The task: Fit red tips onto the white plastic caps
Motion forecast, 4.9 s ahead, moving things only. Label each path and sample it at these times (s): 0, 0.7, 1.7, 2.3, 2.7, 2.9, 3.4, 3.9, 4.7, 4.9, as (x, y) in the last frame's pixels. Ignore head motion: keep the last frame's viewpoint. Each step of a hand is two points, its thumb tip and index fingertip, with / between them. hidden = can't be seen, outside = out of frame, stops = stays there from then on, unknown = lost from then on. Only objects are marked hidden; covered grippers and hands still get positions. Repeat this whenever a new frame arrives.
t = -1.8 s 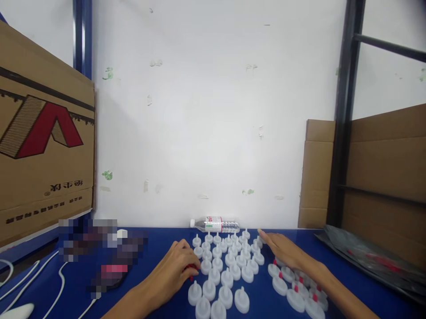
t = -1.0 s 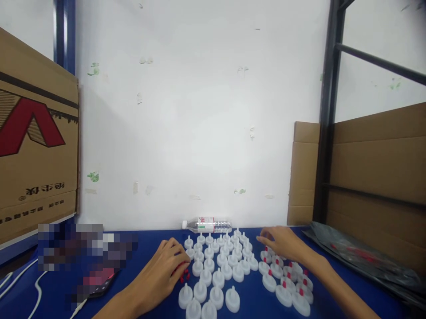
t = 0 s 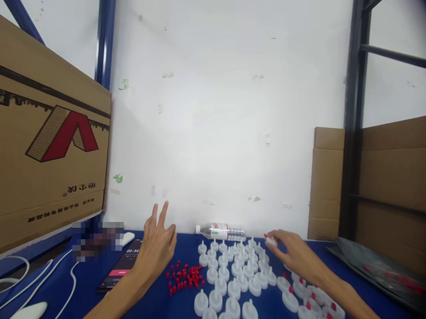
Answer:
white plastic cap: (271, 242) hidden (248, 268) (222, 247) (222, 247) (220, 249) (218, 249) hidden hidden hidden
left hand: (172, 229)/(171, 240) (231, 302)/(224, 307) (200, 264)/(209, 267) (199, 268)/(205, 273) (198, 270)/(206, 276) (200, 275)/(204, 284) (204, 282)/(209, 289) (203, 273)/(208, 284) (191, 269)/(205, 281) (192, 270)/(204, 282)
right hand: (268, 242)/(267, 241) outside/(233, 308) (250, 261)/(247, 264) (220, 240)/(223, 241) (218, 241)/(221, 241) (219, 245)/(220, 244) (217, 247)/(217, 247) (237, 213)/(236, 218) (293, 237)/(294, 258) (290, 244)/(294, 263)

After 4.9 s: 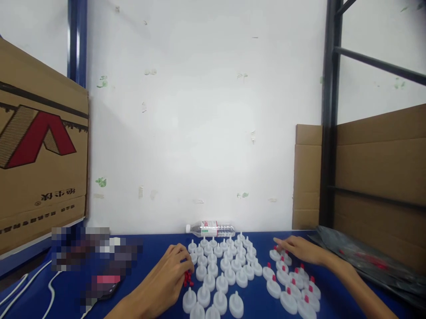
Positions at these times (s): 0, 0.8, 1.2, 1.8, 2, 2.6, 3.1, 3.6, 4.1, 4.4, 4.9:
white plastic cap: (280, 250) hidden hidden (232, 222) (209, 224) (203, 234) (197, 242) hidden hidden hidden hidden
white plastic cap: hidden (274, 256) (274, 256) (274, 256) (274, 256) (274, 256) (274, 256) (274, 256) (283, 256) (282, 253) (281, 250)
small red tip: hidden (275, 249) (275, 249) (275, 249) (275, 249) (275, 249) (275, 249) (275, 249) (278, 246) (279, 245) (281, 243)
left hand: (180, 272)/(192, 283) (212, 292)/(213, 286) (200, 277)/(197, 296) (187, 267)/(193, 274) (189, 271)/(193, 278) (196, 284)/(197, 286) (197, 284)/(198, 286) (193, 280)/(196, 286) (189, 276)/(193, 282) (191, 270)/(195, 278) (191, 267)/(192, 277)
right hand: (275, 237)/(278, 255) (217, 298)/(223, 303) (235, 271)/(234, 277) (234, 226)/(226, 221) (209, 228)/(205, 223) unknown

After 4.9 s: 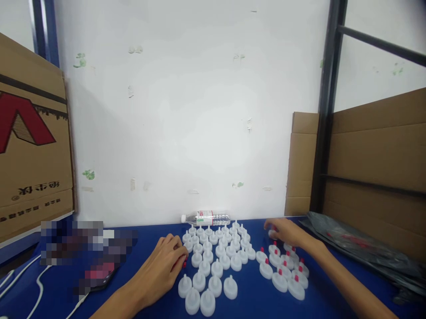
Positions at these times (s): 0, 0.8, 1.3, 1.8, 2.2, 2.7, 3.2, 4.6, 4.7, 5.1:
white plastic cap: (273, 234) (215, 285) (259, 239) (255, 245) (255, 245) (255, 245) (255, 245) hidden hidden hidden
white plastic cap: hidden (290, 246) (290, 246) (290, 246) (286, 246) (266, 223) (243, 228) (246, 231) (246, 231) (230, 262)
small red tip: hidden (291, 239) hidden hidden hidden (271, 220) (249, 225) (246, 229) (244, 228) (217, 264)
left hand: (186, 254)/(187, 263) (202, 280)/(200, 299) (180, 246)/(182, 251) (184, 252)/(191, 257) (185, 257)/(190, 265) (185, 260)/(192, 266) (186, 250)/(191, 256) (209, 293)/(218, 266) (208, 291)/(218, 266) (205, 272)/(214, 259)
right hand: (273, 233)/(266, 228) (211, 303)/(206, 285) (253, 230)/(256, 231) (268, 220)/(272, 224) (286, 248)/(289, 250) (266, 224)/(266, 222) (246, 232)/(242, 224) (244, 235)/(257, 242) (243, 232)/(254, 241) (225, 272)/(219, 255)

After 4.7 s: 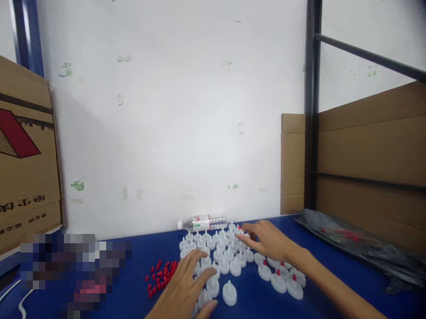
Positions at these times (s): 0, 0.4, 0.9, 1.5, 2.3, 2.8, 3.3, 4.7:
white plastic cap: (241, 234) (226, 267) (221, 261) (239, 233) (235, 240) (240, 241) (239, 241) hidden
small red tip: (240, 230) (214, 270) hidden hidden hidden hidden hidden hidden
left hand: (207, 299)/(216, 272) (203, 280)/(211, 265) (194, 287)/(196, 304) (182, 256)/(182, 266) (185, 266)/(188, 274) (184, 263)/(188, 273) (184, 260)/(187, 271) (155, 237)/(156, 246)
right hand: (239, 235)/(251, 243) (223, 277)/(217, 261) (225, 268)/(216, 257) (238, 231)/(237, 230) (233, 236)/(235, 240) (238, 236)/(240, 241) (236, 234)/(237, 240) (264, 240)/(277, 244)

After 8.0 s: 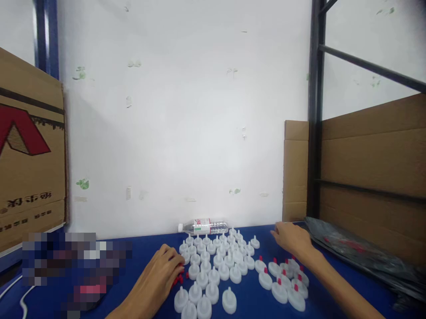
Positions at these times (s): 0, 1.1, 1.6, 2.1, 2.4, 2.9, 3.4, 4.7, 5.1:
white plastic cap: hidden (274, 235) (234, 236) (212, 288) (210, 290) (218, 253) (256, 221) (262, 238) (255, 243)
small red tip: hidden hidden (236, 237) (202, 291) hidden hidden hidden hidden hidden
left hand: (182, 264)/(186, 269) (185, 270)/(189, 277) (186, 269)/(197, 266) (199, 285)/(201, 292) (198, 282)/(196, 292) (189, 258)/(186, 280) (177, 252)/(181, 260) (183, 261)/(183, 273) (184, 260)/(182, 273)
right hand: (275, 230)/(278, 234) (276, 233)/(268, 227) (238, 240)/(230, 233) (209, 302)/(202, 279) (209, 301)/(202, 280) (227, 257)/(213, 240) (256, 223)/(252, 219) (263, 234)/(262, 236) (264, 228)/(263, 232)

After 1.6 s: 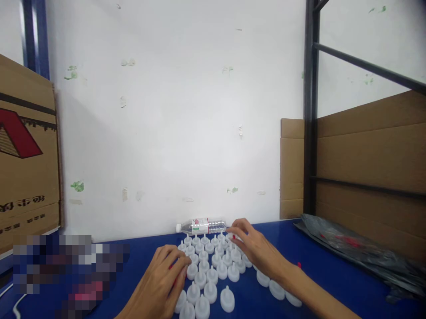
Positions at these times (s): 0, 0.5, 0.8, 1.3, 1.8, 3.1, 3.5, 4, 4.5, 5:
white plastic cap: (232, 236) (209, 288) (208, 290) (215, 253) (254, 220) (259, 236) (253, 241) stops
white plastic cap: hidden hidden hidden hidden hidden hidden hidden (290, 264) (268, 227) (214, 287)
small red tip: (234, 237) (199, 292) hidden hidden hidden hidden hidden hidden hidden hidden
small red tip: hidden hidden hidden hidden hidden hidden hidden hidden (272, 224) (207, 280)
left hand: (183, 270)/(194, 266) (196, 285)/(198, 292) (195, 283)/(194, 293) (186, 259)/(184, 281) (174, 253)/(178, 261) (181, 262)/(181, 274) (181, 261)/(179, 275) (183, 264)/(179, 280) (182, 263)/(180, 277) (201, 293)/(204, 282)
right hand: (235, 239)/(227, 232) (206, 302)/(199, 279) (206, 302)/(199, 281) (224, 256)/(210, 240) (253, 222)/(249, 218) (260, 232)/(260, 234) (262, 226)/(260, 230) (300, 277)/(287, 261) (265, 227)/(267, 226) (217, 296)/(212, 283)

